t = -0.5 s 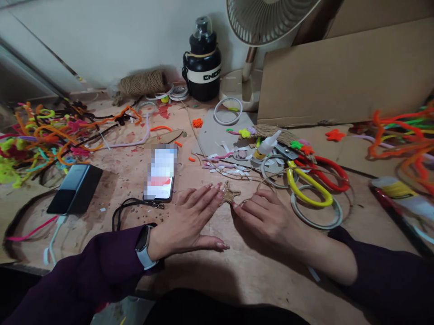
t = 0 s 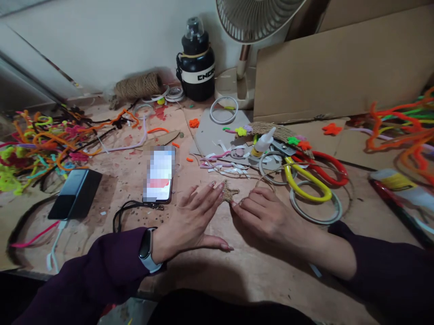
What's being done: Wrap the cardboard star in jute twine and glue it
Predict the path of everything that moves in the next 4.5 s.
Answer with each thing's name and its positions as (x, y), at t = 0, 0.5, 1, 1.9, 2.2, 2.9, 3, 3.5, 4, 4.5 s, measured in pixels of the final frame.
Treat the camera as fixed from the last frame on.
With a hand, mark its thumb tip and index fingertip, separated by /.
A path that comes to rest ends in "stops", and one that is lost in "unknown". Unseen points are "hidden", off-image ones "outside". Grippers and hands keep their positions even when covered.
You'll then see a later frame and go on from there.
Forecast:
twine-wrapped cardboard star: (228, 194) (224, 193) (220, 192) (217, 197) stops
loose jute twine strand: (262, 184) (262, 184) (262, 184) (230, 204) (230, 205) (229, 206) (227, 206) (238, 228) (263, 183) (266, 184)
left hand: (229, 250)/(224, 196) (231, 242)/(224, 202) (223, 235)/(220, 202) (209, 212)/(214, 205) (210, 207)/(214, 202) (210, 209)/(217, 206) (208, 209)/(217, 206) (208, 211)/(215, 208) (214, 212)/(215, 207) (211, 209)/(212, 206)
right hand: (240, 211)/(235, 211) (238, 214)/(233, 213) (228, 220)/(219, 209) (234, 214)/(227, 215) (229, 215)/(225, 216) (231, 214)/(226, 215) (230, 213)/(227, 214) (222, 206)/(225, 209) (222, 203)/(223, 206) (220, 203)/(220, 206)

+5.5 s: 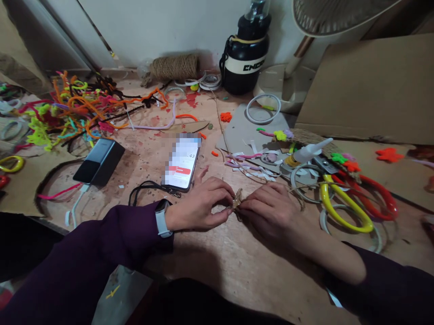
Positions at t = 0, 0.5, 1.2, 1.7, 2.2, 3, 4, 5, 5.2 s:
left hand: (230, 208)/(231, 206) (229, 209)/(230, 207) (224, 209)/(228, 201) (225, 207)/(224, 204) (224, 208)/(225, 205) (216, 223)/(228, 216) (217, 213)/(224, 212) (227, 239)/(226, 207) (228, 240)/(224, 209)
right hand: (244, 207)/(241, 210) (243, 210)/(238, 213) (245, 219)/(233, 214) (244, 219)/(235, 216) (244, 221)/(234, 217) (243, 221)/(236, 220) (248, 222)/(236, 220) (229, 241)/(228, 196) (227, 242)/(225, 194)

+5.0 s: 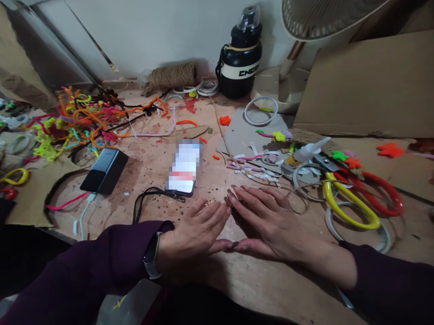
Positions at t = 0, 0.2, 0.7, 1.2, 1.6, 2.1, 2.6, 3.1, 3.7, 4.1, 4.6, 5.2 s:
twine-wrapped cardboard star: hidden hidden (240, 213) (239, 213) (238, 208) (237, 205) (242, 198) (241, 199) (244, 194) (243, 208) stops
loose jute twine strand: (297, 201) (297, 201) (297, 201) (297, 201) (297, 201) (297, 201) (297, 201) (297, 201) (297, 201) (268, 244) stops
right hand: (235, 244)/(231, 199) (234, 245)/(228, 197) (238, 227)/(230, 195) (231, 229)/(227, 193) (237, 218)/(229, 190) (241, 211)/(233, 200) (236, 195)/(240, 196) (236, 195)/(237, 199) (234, 189)/(240, 188) (236, 187)/(243, 190) (239, 196)/(242, 197) (246, 198)/(246, 198)

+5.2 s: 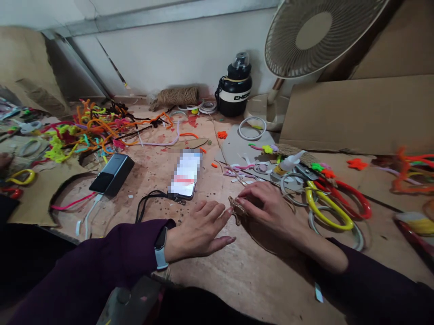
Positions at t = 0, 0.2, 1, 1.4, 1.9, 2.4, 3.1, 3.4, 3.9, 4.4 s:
loose jute twine strand: (258, 242) (247, 218) (243, 220) (245, 220) (252, 220) (266, 224) (248, 217) (240, 215) (238, 222) (238, 224)
left hand: (235, 241)/(232, 211) (235, 241)/(233, 212) (225, 223)/(229, 211) (225, 221)/(232, 216) (224, 220)/(232, 215) stops
right hand: (240, 201)/(240, 201) (248, 217)/(246, 213) (248, 223)/(242, 221) (247, 221)/(244, 218) (258, 235)/(263, 222) (301, 238)/(301, 242) (262, 226)/(261, 219) (247, 219)/(248, 227) (245, 226)/(241, 229) (245, 226)/(241, 229)

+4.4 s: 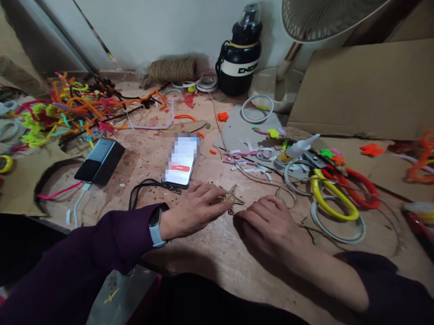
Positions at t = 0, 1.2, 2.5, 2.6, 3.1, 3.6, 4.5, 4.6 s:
loose jute twine strand: (237, 214) (284, 198) (288, 192) (288, 193) (289, 194) stops
left hand: (223, 208)/(231, 205) (223, 210)/(231, 210) (222, 209)/(227, 210) (221, 209)/(227, 210) (229, 215)/(229, 209) (229, 209)/(232, 209) stops
right hand: (244, 217)/(240, 219) (242, 217)/(237, 221) (237, 200)/(236, 206) stops

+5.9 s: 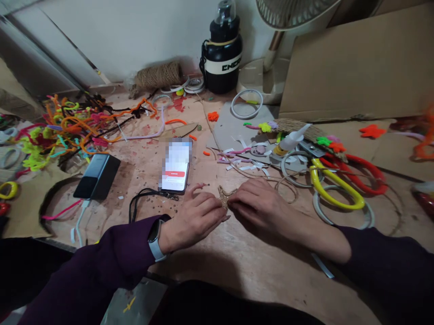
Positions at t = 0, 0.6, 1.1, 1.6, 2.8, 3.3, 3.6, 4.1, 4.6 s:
twine-wrapped cardboard star: (224, 199) (229, 196) (230, 196) (230, 196) (230, 197) (238, 195) (237, 195) (231, 195) (228, 196)
left hand: (227, 215)/(226, 214) (224, 209)/(225, 207) (217, 212)/(225, 210) (219, 212)/(225, 208) (236, 240)/(229, 187) (242, 254)/(236, 193) (242, 252)/(236, 192) (228, 269)/(228, 204) (229, 256)/(228, 206)
right hand: (234, 202)/(231, 204) (241, 213)/(229, 208) stops

